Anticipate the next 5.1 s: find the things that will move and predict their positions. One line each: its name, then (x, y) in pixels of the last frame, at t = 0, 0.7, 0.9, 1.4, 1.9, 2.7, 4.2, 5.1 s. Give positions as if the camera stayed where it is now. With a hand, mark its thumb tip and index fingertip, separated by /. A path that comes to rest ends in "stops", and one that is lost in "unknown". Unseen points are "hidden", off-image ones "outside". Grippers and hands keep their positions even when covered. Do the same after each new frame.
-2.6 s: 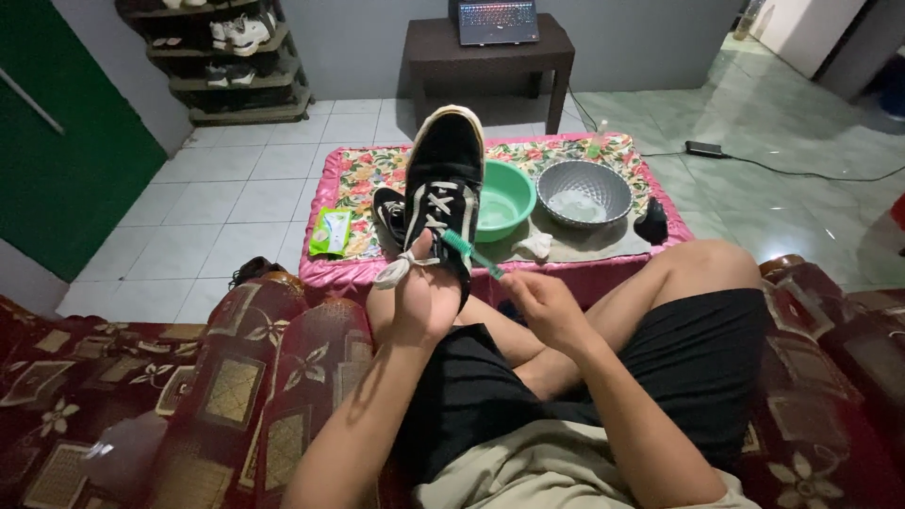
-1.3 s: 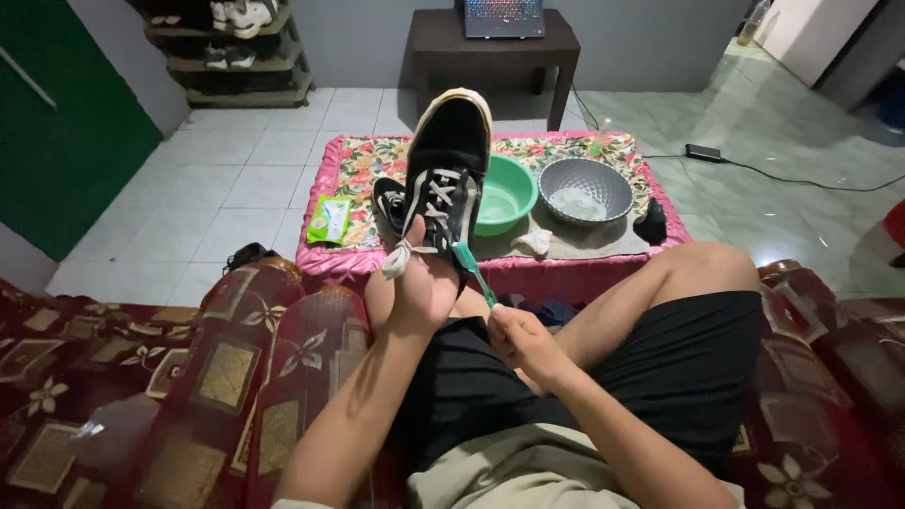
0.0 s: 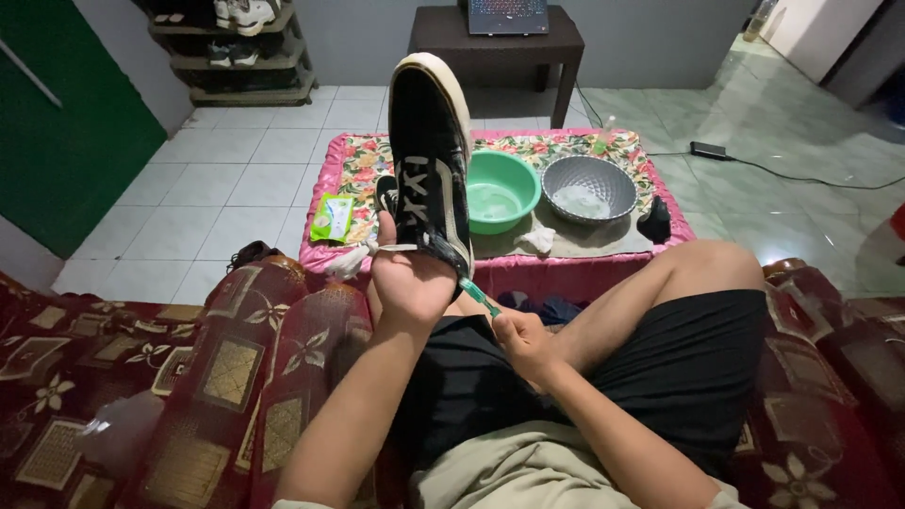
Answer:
black sneaker with white laces: (430, 158) (429, 163) (421, 164) (417, 163) (420, 166) (457, 181) (512, 225) (460, 177)
green toothbrush: (484, 301) (481, 310) (481, 312) (480, 313) (486, 313) (502, 277) (568, 245) (618, 215)
left hand: (380, 207)/(420, 188) (374, 209)/(413, 189) (366, 206)/(402, 187) (355, 208)/(396, 189) (361, 211)/(402, 194) (408, 217)/(438, 201) (480, 233)/(500, 224) (454, 208)/(446, 216)
right hand: (498, 311)/(508, 343) (495, 323)/(503, 348) (493, 326)/(503, 350) (491, 326)/(503, 351) (498, 326)/(505, 352) (522, 284)/(528, 327) (588, 257)/(588, 295) (622, 221)/(624, 217)

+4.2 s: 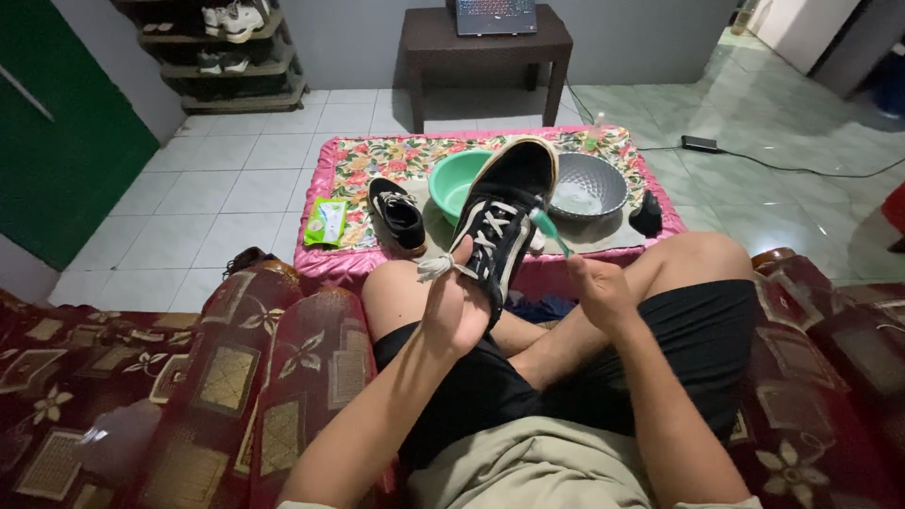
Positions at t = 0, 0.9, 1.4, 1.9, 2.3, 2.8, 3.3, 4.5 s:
black sneaker with white laces: (501, 223) (449, 178) (458, 205) (440, 206) (431, 202) (458, 214) (464, 238) (449, 225)
green toothbrush: (559, 242) (610, 211) (583, 212) (611, 203) (577, 168) (528, 153) (554, 208) (526, 229)
left hand: (469, 232)/(489, 222) (444, 209)/(436, 217) (448, 229)/(436, 215) (426, 258)/(424, 235) (426, 234)/(415, 217) (463, 221)/(451, 232) (477, 260)/(472, 280) (472, 238)/(463, 236)
right hand: (578, 252)/(580, 290) (614, 217)/(616, 213) (602, 212)/(598, 213) (624, 196)/(628, 196) (585, 163)/(601, 186) (537, 154)/(552, 175) (565, 214)/(574, 235) (544, 243)/(543, 270)

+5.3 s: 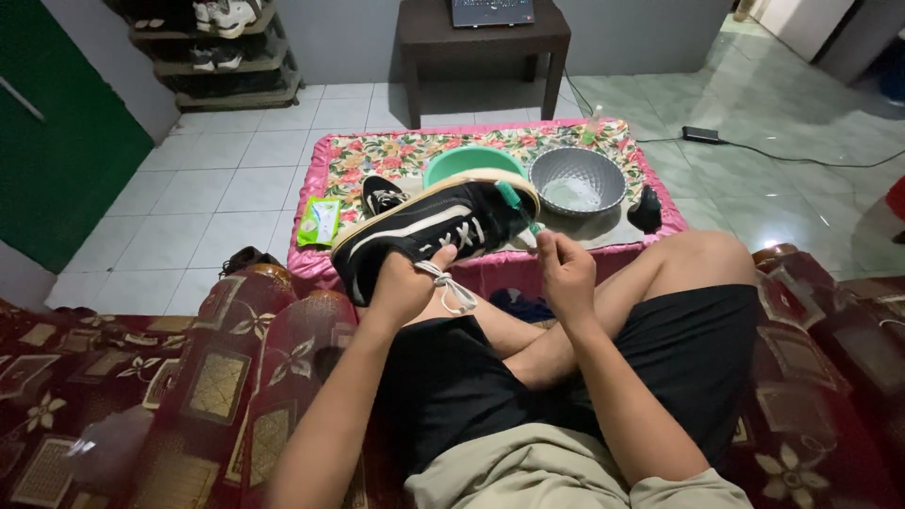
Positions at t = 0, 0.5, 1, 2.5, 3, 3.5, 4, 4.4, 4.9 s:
black sneaker with white laces: (433, 230) (435, 236) (414, 234) (401, 231) (394, 226) (394, 229) (403, 232) (415, 237) (413, 234)
green toothbrush: (526, 215) (512, 222) (528, 223) (530, 226) (529, 226) (530, 230) (519, 231) (503, 232) (501, 233)
left hand: (451, 247)/(448, 245) (453, 259)/(449, 258) (441, 261)/(428, 283) (429, 251)/(420, 270) (416, 252)/(411, 266) (420, 241)/(413, 259) (422, 235)/(414, 253) (433, 241)/(424, 261) (432, 240)/(423, 260)
right hand: (541, 231)/(539, 261) (530, 239)/(532, 270) (545, 236)/(551, 267) (545, 239)/(553, 270) (545, 240)/(554, 271) (545, 242)/(556, 272) (533, 240)/(541, 272) (523, 246)/(533, 277) (515, 250)/(524, 280)

